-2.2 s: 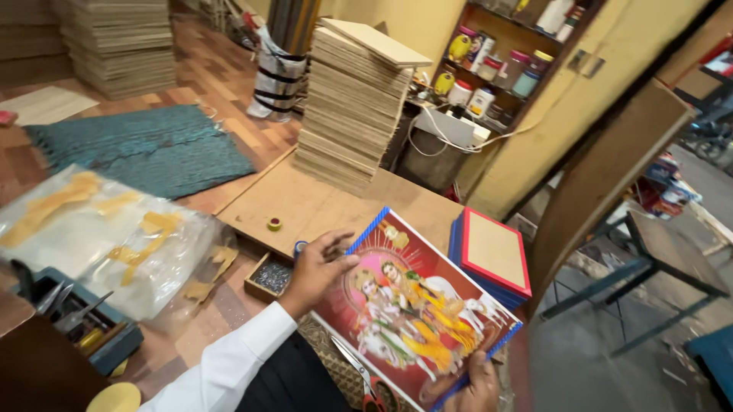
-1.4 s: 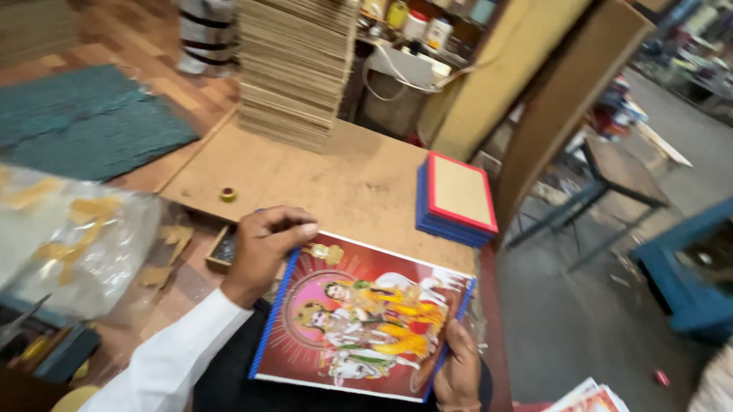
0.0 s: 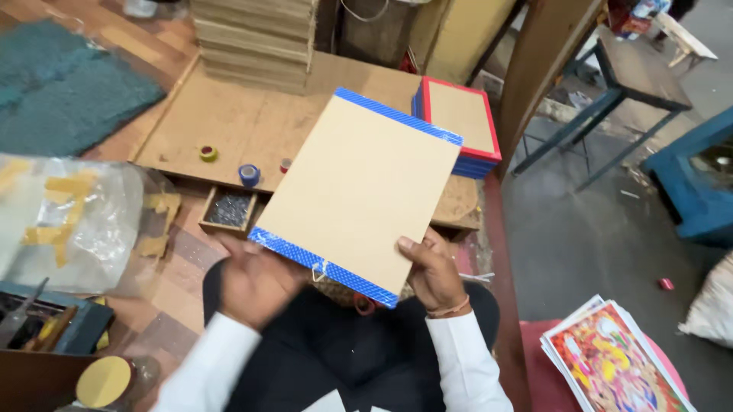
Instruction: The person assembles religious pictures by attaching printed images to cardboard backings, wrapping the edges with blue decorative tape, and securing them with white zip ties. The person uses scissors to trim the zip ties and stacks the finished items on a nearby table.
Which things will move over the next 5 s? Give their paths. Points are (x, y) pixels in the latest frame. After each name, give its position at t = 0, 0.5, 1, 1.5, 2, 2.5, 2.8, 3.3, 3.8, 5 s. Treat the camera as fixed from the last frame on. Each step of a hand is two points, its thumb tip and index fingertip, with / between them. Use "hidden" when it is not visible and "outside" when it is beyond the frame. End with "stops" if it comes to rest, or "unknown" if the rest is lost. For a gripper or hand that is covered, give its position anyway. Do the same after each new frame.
religious picture on cardboard with blue taped edges: (360, 195) (298, 185) (275, 152) (275, 137) (282, 145) (300, 160) (298, 165) (310, 181) (310, 189) (298, 188)
orange-handled scissors: (362, 302) (355, 290) (357, 281) (358, 293) (357, 290) (365, 282) (364, 278) (373, 262) (373, 257) (391, 244)
left hand: (234, 241)/(297, 225) (313, 248)/(322, 236) (307, 231)/(313, 217) (320, 227)/(330, 218) (321, 232)/(330, 220) (328, 249)/(337, 234) (329, 256)/(338, 243) (328, 269)/(338, 250) (325, 276)/(336, 255) (309, 279)/(313, 260)
right hand: (402, 241)/(390, 220) (359, 285)/(367, 280) (372, 268)/(357, 271) (359, 322)/(342, 275) (344, 324)/(348, 278) (349, 300)/(354, 257) (347, 298)/(358, 254) (354, 273)/(360, 234) (353, 264)/(361, 229) (380, 255)/(389, 241)

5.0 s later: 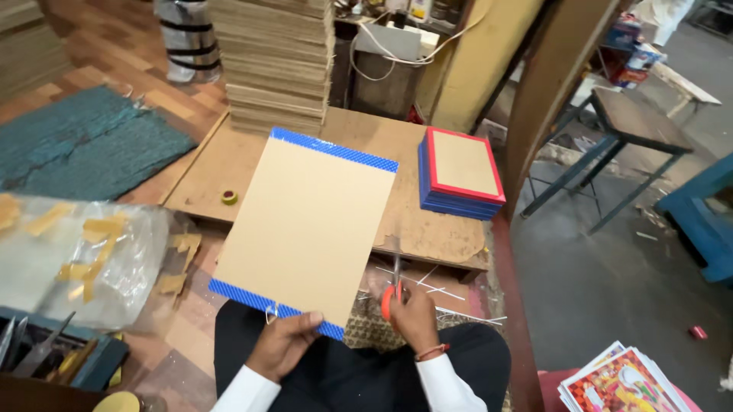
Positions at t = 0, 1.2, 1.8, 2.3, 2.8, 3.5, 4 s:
religious picture on cardboard with blue taped edges: (307, 229) (356, 218) (359, 212) (363, 213) (380, 230) (371, 229) (357, 227)
orange-handled scissors: (395, 284) (357, 310) stops
left hand: (314, 317)/(319, 299) (322, 267)/(315, 260) (324, 254)/(321, 255) (339, 243)/(338, 244) (318, 233)/(300, 228) (305, 209)/(302, 201) (260, 174)/(261, 176)
right hand: (384, 294)/(393, 280) (391, 270)/(403, 261) (401, 253)/(404, 248) (403, 245)/(399, 247) (412, 255)/(409, 248) (423, 254)/(421, 252) (411, 249)/(407, 248)

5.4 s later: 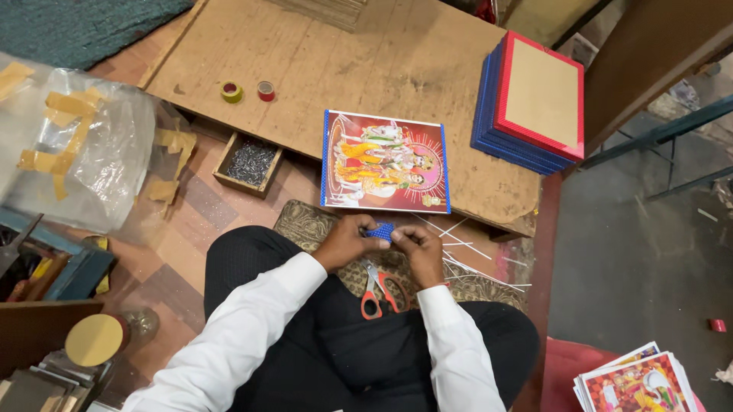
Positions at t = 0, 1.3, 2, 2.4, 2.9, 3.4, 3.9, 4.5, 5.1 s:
blue patterned tape roll: (378, 232) (374, 235) (308, 211) (305, 209) (307, 210) (307, 212) hidden hidden (301, 215)
left hand: (385, 245)/(376, 236) (384, 250)/(371, 240) (326, 215)/(302, 210) (326, 209)/(314, 203) (325, 206)/(316, 200) stops
right hand: (396, 234)/(396, 231) (388, 234)/(389, 235) (447, 216)/(445, 221) (450, 214)/(448, 220) (449, 212)/(449, 217) (449, 211)/(450, 215) (450, 211)/(450, 215) (449, 212)/(449, 216) (451, 213)/(451, 209)

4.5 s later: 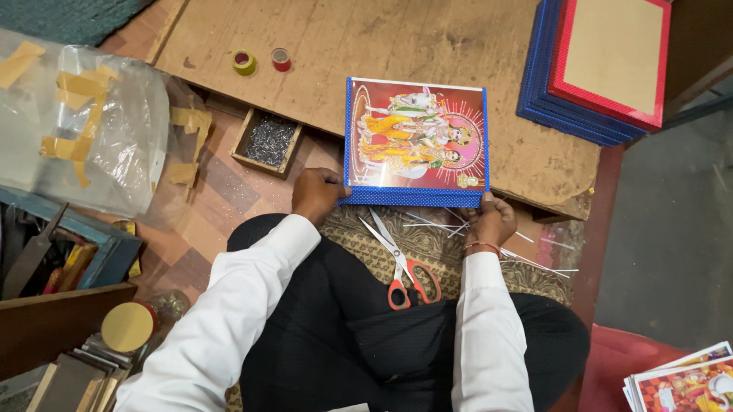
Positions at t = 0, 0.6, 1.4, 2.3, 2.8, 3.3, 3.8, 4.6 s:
religious picture on cardboard with blue taped edges: (416, 138) (416, 138) (416, 138) (416, 138) (416, 138) (416, 138) (429, 137) (403, 211)
orange-handled scissors: (401, 260) (401, 260) (401, 260) (372, 271) (371, 245) (374, 260) (389, 266) (389, 266)
blue patterned tape roll: hidden (327, 198) (346, 200) (352, 201) (353, 200) hidden hidden (315, 112)
left hand: (348, 193)/(342, 188) (346, 190)/(343, 182) (358, 187)/(360, 185) (366, 187)/(363, 185) (363, 184)/(363, 186) (347, 152)/(341, 143) (338, 104)/(312, 70) (396, 199)/(385, 171)
right hand: (489, 194)/(489, 198) (491, 195)/(492, 190) (379, 195)/(401, 193) (381, 277)/(363, 275) (363, 259)/(363, 247) (370, 281)/(380, 256) (442, 187)/(430, 185) (480, 227)/(486, 205)

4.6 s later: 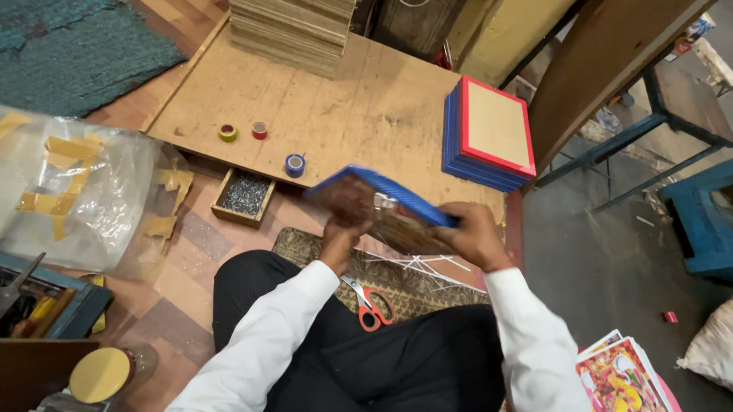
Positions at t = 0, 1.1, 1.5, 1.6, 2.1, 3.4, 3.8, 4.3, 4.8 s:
religious picture on cardboard with blue taped edges: (384, 212) (381, 218) (378, 220) (378, 222) (371, 230) (382, 228) (376, 230) (373, 234) (384, 233)
left hand: (369, 222)/(357, 205) (325, 195)/(321, 197) (329, 195)/(323, 200) (329, 194)/(322, 199) (330, 191)/(322, 200) (330, 187)/(321, 195) (329, 188)/(318, 195) (335, 190)/(335, 186) (351, 214)/(350, 209)
right hand: (432, 232)/(435, 216) (438, 235)/(438, 226) (440, 221)/(439, 225) (441, 222)/(441, 225) (427, 217)/(450, 204) (347, 230)/(346, 206) (408, 234)/(404, 217) (403, 228)/(404, 219) (416, 231)/(419, 223)

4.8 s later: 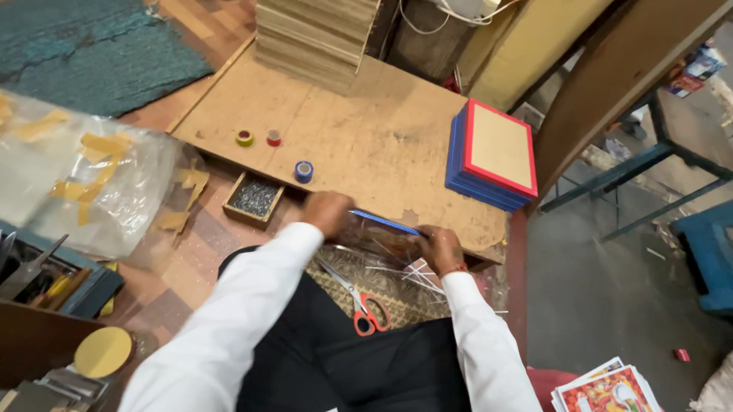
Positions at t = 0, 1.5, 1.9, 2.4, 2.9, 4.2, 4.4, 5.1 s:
religious picture on cardboard with blue taped edges: (378, 232) (397, 207) (383, 202) (381, 195) stops
blue patterned tape roll: (304, 172) (304, 172) (304, 172) (304, 172) (308, 166) (309, 223) (309, 232) (306, 221)
left hand: (350, 216)/(350, 212) (347, 184)/(354, 189) (335, 206)/(339, 213) (324, 208)/(324, 216) (321, 175)/(318, 161) (342, 243)/(334, 239) (324, 231)/(305, 230) (327, 220)/(317, 214)
right hand: (411, 237)/(415, 229) (462, 244)/(451, 242) (440, 250)/(438, 254) (433, 236)/(429, 238) (433, 238)/(433, 235) (427, 250)/(428, 255) (433, 249)/(433, 255) (433, 246)/(432, 252)

